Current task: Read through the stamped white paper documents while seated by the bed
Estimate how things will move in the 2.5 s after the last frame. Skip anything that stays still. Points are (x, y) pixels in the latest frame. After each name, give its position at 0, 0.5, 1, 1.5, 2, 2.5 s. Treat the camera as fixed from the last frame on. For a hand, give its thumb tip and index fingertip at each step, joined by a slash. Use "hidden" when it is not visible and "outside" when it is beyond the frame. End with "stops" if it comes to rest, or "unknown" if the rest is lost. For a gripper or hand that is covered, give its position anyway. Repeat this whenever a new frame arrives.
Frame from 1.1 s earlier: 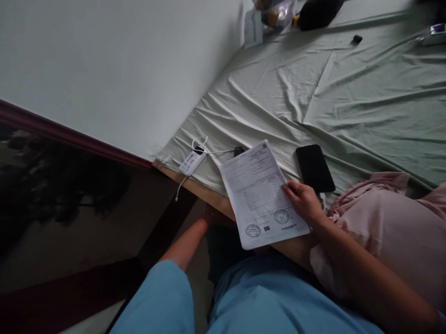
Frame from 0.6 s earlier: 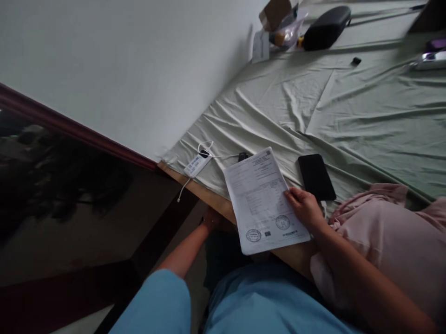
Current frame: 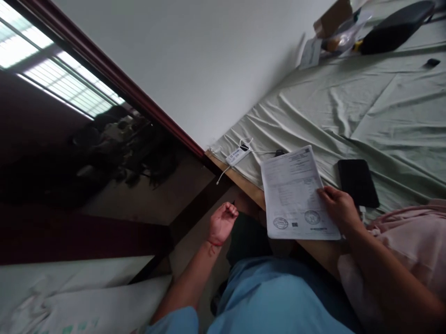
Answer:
stamped white paper documents: (297, 195) (297, 196) (296, 192) (296, 185) (294, 188) (293, 191)
left hand: (227, 207)/(227, 210) (220, 233)/(217, 233) (233, 242)/(235, 250) (263, 182)/(269, 185) (267, 186)/(269, 189) (266, 187)/(266, 197)
right hand: (318, 192)/(317, 198) (319, 191)/(319, 199) (318, 189)/(319, 198) (323, 185)/(319, 189) stops

